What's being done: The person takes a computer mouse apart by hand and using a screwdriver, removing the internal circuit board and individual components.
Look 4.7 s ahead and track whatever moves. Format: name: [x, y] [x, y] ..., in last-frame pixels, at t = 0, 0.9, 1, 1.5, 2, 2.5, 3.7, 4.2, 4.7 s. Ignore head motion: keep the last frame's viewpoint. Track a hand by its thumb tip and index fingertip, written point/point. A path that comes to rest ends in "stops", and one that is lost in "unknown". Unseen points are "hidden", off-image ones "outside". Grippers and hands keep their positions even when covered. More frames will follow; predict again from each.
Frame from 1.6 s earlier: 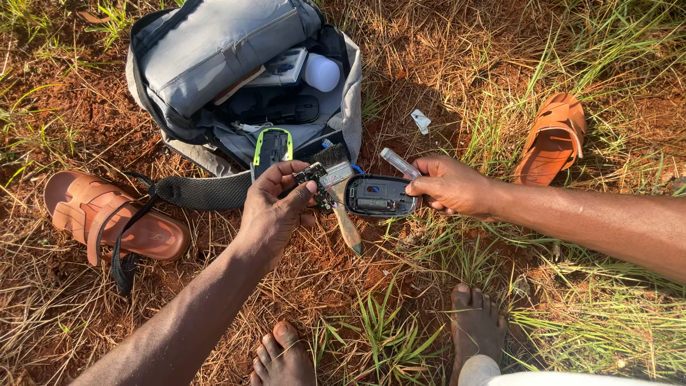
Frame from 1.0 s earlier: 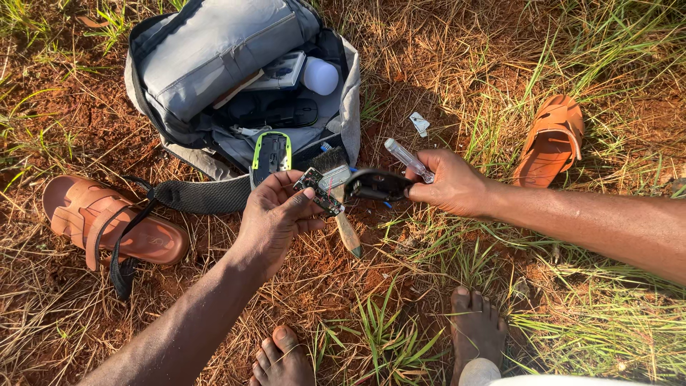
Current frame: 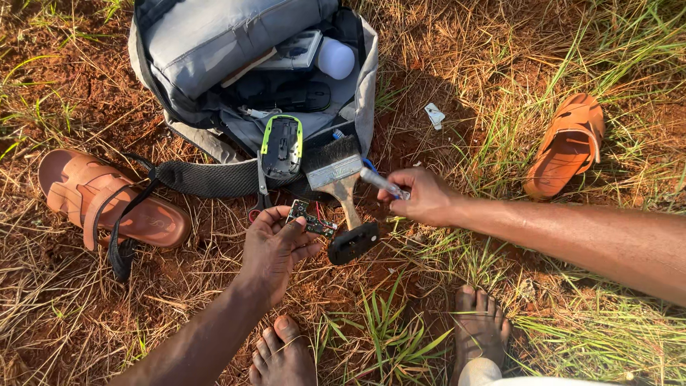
small green mouse circuit board: [311, 220] [312, 212] [315, 219] [312, 206] [309, 210] [282, 170] [281, 168] [287, 173] [293, 173]
black mouse base: [354, 243] [363, 235] [360, 243] [340, 238] [362, 241] [360, 178] [366, 159] [360, 150] [356, 193]
clear-handled screwdriver: [387, 186] [387, 201] [374, 208] [366, 200] [377, 203] [395, 146] [402, 122] [389, 185] [397, 213]
left hand: [302, 217]/[293, 211] [309, 209]/[303, 204] [311, 217]/[303, 211] [308, 201]/[300, 197] [302, 202]/[295, 200] [270, 163]/[266, 158] [267, 157]/[268, 154] [273, 161]/[273, 157] [279, 162]/[278, 154]
right hand: [393, 209]/[388, 202] [375, 224]/[379, 223] [374, 228]/[378, 228] [365, 216]/[368, 216] [378, 220]/[381, 216] [394, 166]/[392, 169] [397, 142]/[396, 142] [403, 171]/[393, 175] [404, 196]/[399, 196]

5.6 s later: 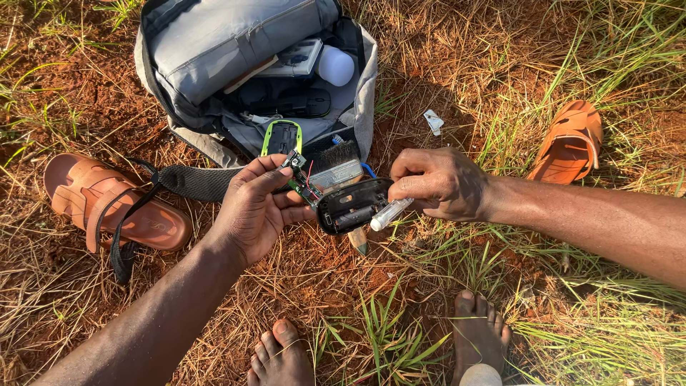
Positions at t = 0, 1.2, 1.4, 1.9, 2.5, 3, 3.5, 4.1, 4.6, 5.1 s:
small green mouse circuit board: [302, 180] [320, 188] [318, 188] [320, 189] [320, 190] [329, 190] [331, 191] [336, 188] [331, 183] [349, 187]
black mouse base: [355, 206] [362, 201] [359, 201] [362, 198] [366, 194] [362, 195] [363, 198] [366, 197] [394, 197] [411, 210]
clear-handled screwdriver: [393, 211] [410, 166] [410, 161] [396, 168] [396, 150] [391, 152] [390, 155] [393, 153] [398, 143] [387, 148]
left hand: [285, 168]/[288, 162] [316, 171]/[327, 153] [315, 172]/[324, 154] [317, 172]/[327, 154] [319, 174]/[319, 157] [332, 177]/[330, 162] [336, 178]/[333, 161] [337, 185]/[335, 165] [332, 175]/[337, 163] [355, 182]/[357, 167]
right hand: [406, 205]/[395, 198] [404, 181]/[391, 178] [402, 180]/[390, 179] [389, 192]/[390, 179] [398, 177]/[388, 154] [393, 177]/[384, 155] [391, 178]/[383, 158] [395, 176]/[387, 158] [402, 163]/[385, 155] [388, 171]/[373, 165]

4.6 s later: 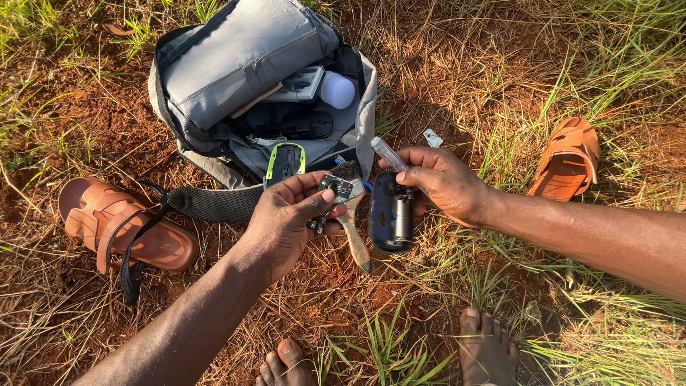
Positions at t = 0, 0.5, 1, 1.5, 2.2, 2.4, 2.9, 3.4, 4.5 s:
small green mouse circuit board: [330, 199] [347, 203] [341, 205] [339, 204] [340, 204] [340, 206] [339, 206] [337, 207] [304, 197]
black mouse base: [392, 212] [412, 226] [413, 235] [411, 238] [409, 237] [409, 238] [408, 237] [411, 238] [362, 180]
clear-handled screwdriver: [394, 160] [387, 166] [384, 193] [381, 198] [380, 192] [380, 192] [380, 192] [380, 196] [395, 153]
left hand: [330, 192]/[335, 180] [353, 199]/[354, 183] [347, 198]/[352, 189] [348, 199]/[352, 190] [350, 204]/[354, 188] [348, 197]/[353, 188] [343, 197]/[352, 189] [349, 204]/[350, 188] [309, 184]/[306, 170]
right hand: [399, 178]/[383, 171] [385, 187]/[370, 181] [382, 218]/[361, 199] [379, 223]/[354, 201] [376, 218]/[357, 202] [377, 217]/[358, 201] [377, 217]/[359, 199] [377, 220]/[356, 197] [379, 166]/[382, 169]

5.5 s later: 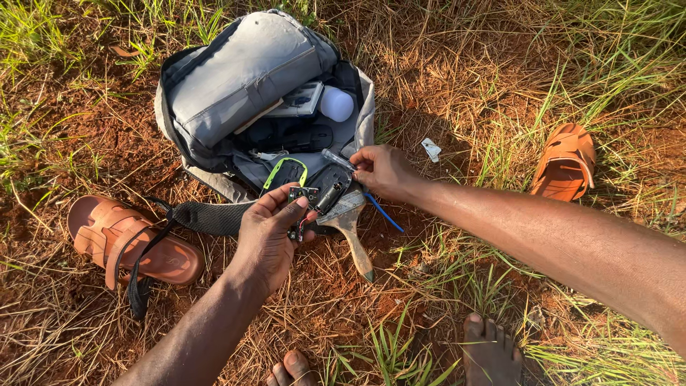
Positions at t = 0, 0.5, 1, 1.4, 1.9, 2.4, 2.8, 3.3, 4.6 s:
small green mouse circuit board: [300, 210] [308, 210] [356, 212] [358, 205] [357, 209] [356, 212] [356, 212] [360, 208] [355, 204]
left hand: [303, 199]/[299, 186] [311, 198]/[307, 187] [360, 196]/[360, 185] [353, 194]/[353, 181] [354, 194]/[354, 183] [354, 197]/[354, 184] [353, 200]/[354, 185] [358, 197]/[364, 181] [334, 185]/[351, 176]
right hand: [357, 174]/[356, 163] [360, 150]/[354, 145] [376, 203]/[362, 182] [382, 195]/[373, 173] [378, 204]/[374, 181] [374, 202]/[365, 184] [370, 204]/[365, 189] [378, 199]/[374, 183] [383, 183]/[372, 165]

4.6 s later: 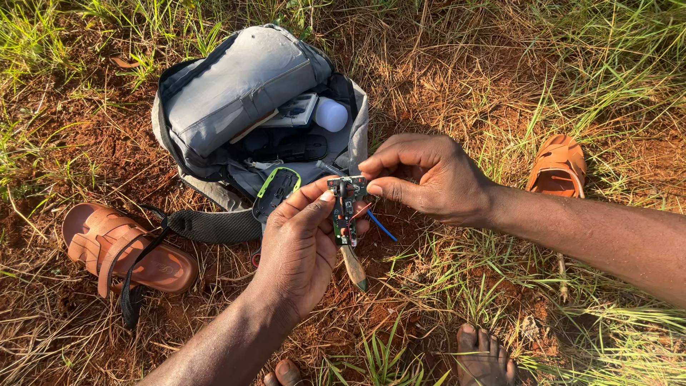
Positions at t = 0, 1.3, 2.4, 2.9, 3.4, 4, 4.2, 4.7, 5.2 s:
small green mouse circuit board: [347, 210] [351, 202] [361, 198] stops
left hand: [327, 191]/[344, 183] [357, 206]/[350, 190] [348, 199]/[357, 171] [348, 202]/[356, 173] [347, 205]/[356, 176] [344, 209]/[345, 189] [347, 205]/[346, 186] [329, 192]/[342, 167] [333, 196]/[341, 169]
right hand: [374, 189]/[363, 172] [375, 197]/[368, 190] [373, 168]/[366, 197] [374, 168]/[365, 198] [375, 167]/[364, 197] [359, 197]/[353, 182] [363, 236]/[356, 152] [365, 246]/[342, 163] [369, 245]/[346, 160]

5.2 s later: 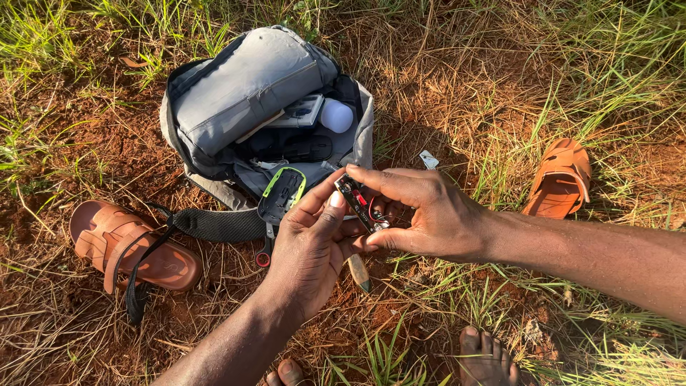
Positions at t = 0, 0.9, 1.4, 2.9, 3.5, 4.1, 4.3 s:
left hand: [338, 199]/[346, 172] [340, 196]/[348, 164] [339, 195]/[338, 168] [354, 201]/[351, 191] [358, 205]/[354, 198] stops
right hand: [373, 248]/[351, 163] [375, 246]/[351, 165] [371, 246]/[353, 177] [377, 190]/[372, 190] [380, 191]/[377, 193] stops

